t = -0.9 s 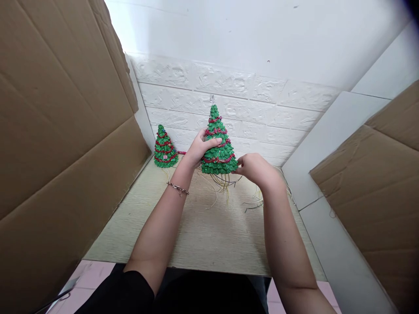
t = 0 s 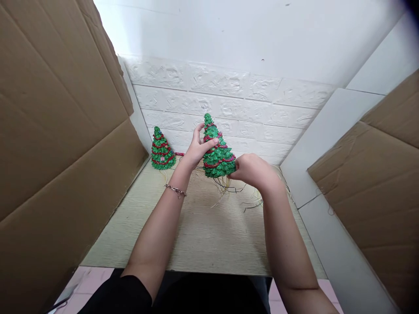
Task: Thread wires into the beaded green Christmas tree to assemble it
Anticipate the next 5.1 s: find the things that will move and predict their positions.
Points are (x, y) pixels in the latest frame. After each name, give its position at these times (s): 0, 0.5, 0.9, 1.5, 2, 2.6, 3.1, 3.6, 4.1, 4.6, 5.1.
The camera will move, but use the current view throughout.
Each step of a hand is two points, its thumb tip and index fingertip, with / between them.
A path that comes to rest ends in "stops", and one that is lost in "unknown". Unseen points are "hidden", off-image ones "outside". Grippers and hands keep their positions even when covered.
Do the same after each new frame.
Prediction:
large beaded green Christmas tree with star: (216, 151) (213, 149) (212, 152) (209, 151) stops
thin pale yellow wire: hidden hidden (267, 182) (267, 182) (265, 180) (269, 170) (280, 154) (281, 141) (280, 136) (262, 172) (264, 166)
left hand: (220, 141)/(208, 124) (218, 135)/(205, 123) (213, 133)/(212, 139) (208, 133)/(205, 138) stops
right hand: (232, 175)/(237, 174) (226, 173)/(236, 172) (237, 166)/(238, 165) (269, 173)/(267, 172) (266, 174)/(264, 175) (275, 154)/(275, 154) (291, 136)/(294, 136) (302, 135)/(306, 135) (309, 131)/(297, 133) (269, 166)/(268, 166) (272, 156)/(271, 157)

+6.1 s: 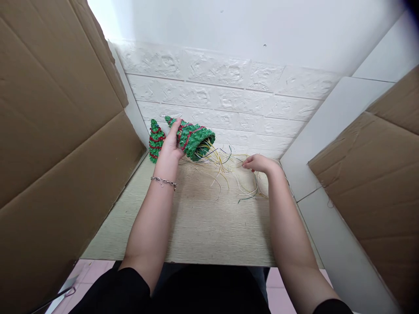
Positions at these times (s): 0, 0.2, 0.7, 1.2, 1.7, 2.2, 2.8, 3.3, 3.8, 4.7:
large beaded green Christmas tree with star: (192, 139) (193, 139) (199, 141) (205, 150) (205, 155) (207, 157) (209, 157) (212, 160) (213, 161) (212, 157)
thin pale yellow wire: (249, 167) (244, 171) (246, 162) (242, 152) (240, 152) (240, 153) (241, 154) (240, 148) (237, 150) (254, 148)
left hand: (181, 117)/(184, 121) (182, 117)/(185, 120) (188, 120)/(191, 126) (198, 125)/(212, 135) (200, 130)/(217, 137) (204, 133)/(220, 139) (206, 133)/(222, 141) (211, 136)/(225, 144) (214, 138)/(228, 145) (211, 137)/(216, 143)
right hand: (245, 167)/(243, 169) (235, 174)/(236, 175) (245, 155)/(243, 158) (237, 143)/(235, 145) (237, 144)/(235, 146) (236, 145)/(234, 147) (240, 146)/(238, 152) (242, 140)/(241, 146) (233, 143)/(232, 146) (254, 141)/(248, 144)

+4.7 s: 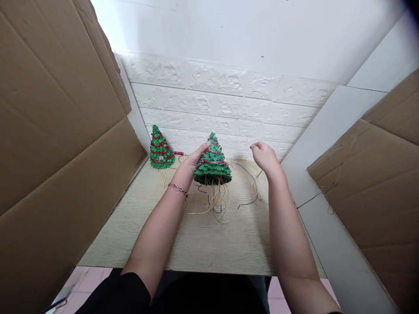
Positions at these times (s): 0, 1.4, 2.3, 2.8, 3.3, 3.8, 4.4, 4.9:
large beaded green Christmas tree with star: (213, 162) (213, 165) (205, 144) stops
thin pale yellow wire: (254, 154) (271, 141) (230, 156) (227, 157) (227, 155) (226, 150) (226, 152) (224, 152)
left hand: (212, 143)/(217, 148) (215, 146)/(219, 150) (214, 131)/(205, 130) (215, 131)/(205, 130) (216, 132)/(207, 129) (209, 126)/(203, 130) (208, 126)/(201, 129) (213, 128)/(205, 129)
right hand: (254, 146)/(248, 149) (283, 133)/(293, 126) (223, 156)/(225, 160) (228, 158)/(228, 163) (227, 156)/(227, 159) (224, 151)/(226, 154) (225, 155)/(227, 160) (225, 156)/(218, 160)

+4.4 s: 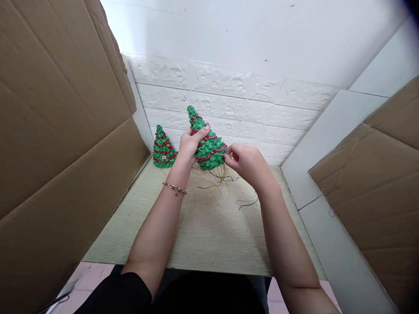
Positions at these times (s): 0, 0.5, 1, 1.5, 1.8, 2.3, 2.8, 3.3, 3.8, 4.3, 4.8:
large beaded green Christmas tree with star: (206, 143) (209, 144) (209, 146) (206, 144) (208, 145) (210, 148) (208, 148) (210, 149) (213, 149) (210, 149) (209, 147)
thin pale yellow wire: (229, 153) (227, 153) (229, 156) (237, 155) (235, 157) (233, 162) (243, 166) (239, 164) (226, 158) (231, 153) (229, 154)
left hand: (212, 127)/(205, 130) (217, 129)/(209, 130) (217, 131)/(210, 132) (208, 126)/(204, 131) (212, 129)/(206, 132) (219, 134)/(212, 137) (215, 132)/(208, 135) (220, 137)/(212, 137) (224, 137)/(216, 137) (220, 136)/(213, 135) (216, 133)/(209, 135)
right hand: (228, 155)/(230, 160) (228, 156)/(221, 160) (233, 158)/(220, 154) (242, 157)/(237, 162) (240, 151)/(236, 160) (229, 166)/(226, 161) (249, 170)/(243, 169) (246, 164)/(246, 170) (224, 158)/(225, 156) (235, 151)/(234, 155) (233, 151)/(231, 157)

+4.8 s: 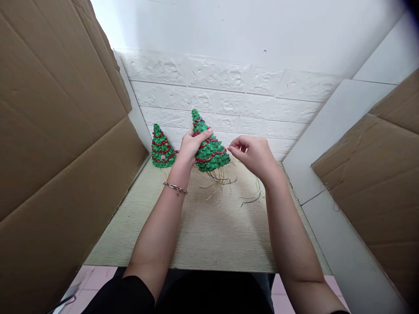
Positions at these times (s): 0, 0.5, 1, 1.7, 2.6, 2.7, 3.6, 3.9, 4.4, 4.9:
large beaded green Christmas tree with star: (208, 145) (207, 146) (209, 147) (211, 145) (230, 144) (230, 146) (218, 147) (224, 146) (218, 144) (216, 148)
thin pale yellow wire: (228, 151) (227, 157) (224, 159) hidden hidden hidden hidden hidden hidden hidden
left hand: (214, 129)/(207, 132) (216, 133)/(209, 134) (220, 133)/(211, 134) (215, 125)/(210, 131) (225, 129)/(225, 125) (227, 132)/(230, 129) (224, 141)/(220, 137) (228, 134)/(224, 133) (225, 138)/(218, 129) (217, 144)/(216, 129)
right hand: (232, 148)/(231, 154) (232, 157)/(229, 162) (227, 161)/(228, 166) (240, 138)/(227, 142) (239, 149)/(229, 143) (238, 148)/(227, 143) (241, 148)/(235, 144) (234, 157)/(243, 140) (256, 142)/(255, 127) (248, 127)/(240, 131)

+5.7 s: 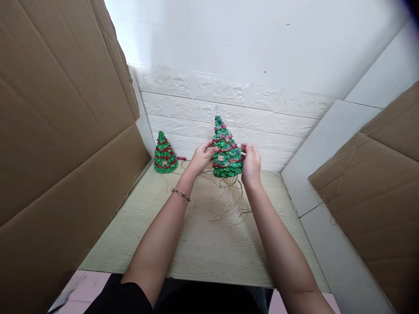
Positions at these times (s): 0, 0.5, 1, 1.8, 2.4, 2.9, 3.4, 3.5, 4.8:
large beaded green Christmas tree with star: (225, 151) (227, 149) (225, 147) (212, 148) (204, 143) (207, 144) (212, 146) (213, 147) (223, 156)
thin yellow wire: hidden hidden hidden (243, 205) (243, 205) (240, 207) (246, 198) (246, 196) (248, 181)
left hand: (220, 147)/(220, 143) (222, 144)/(221, 140) (219, 142)/(226, 140) (214, 146)/(215, 142) (213, 142)/(205, 136) (216, 145)/(209, 138) (218, 146)/(213, 141) (219, 146)/(215, 143) (226, 155)/(227, 156)
right hand: (248, 145)/(241, 146) (257, 142)/(244, 144) (250, 154)/(247, 138) (210, 182)/(225, 154) (255, 170)/(253, 176) (237, 189)/(238, 191) (241, 182)/(240, 187) (243, 177)/(240, 181) (234, 164)/(238, 171)

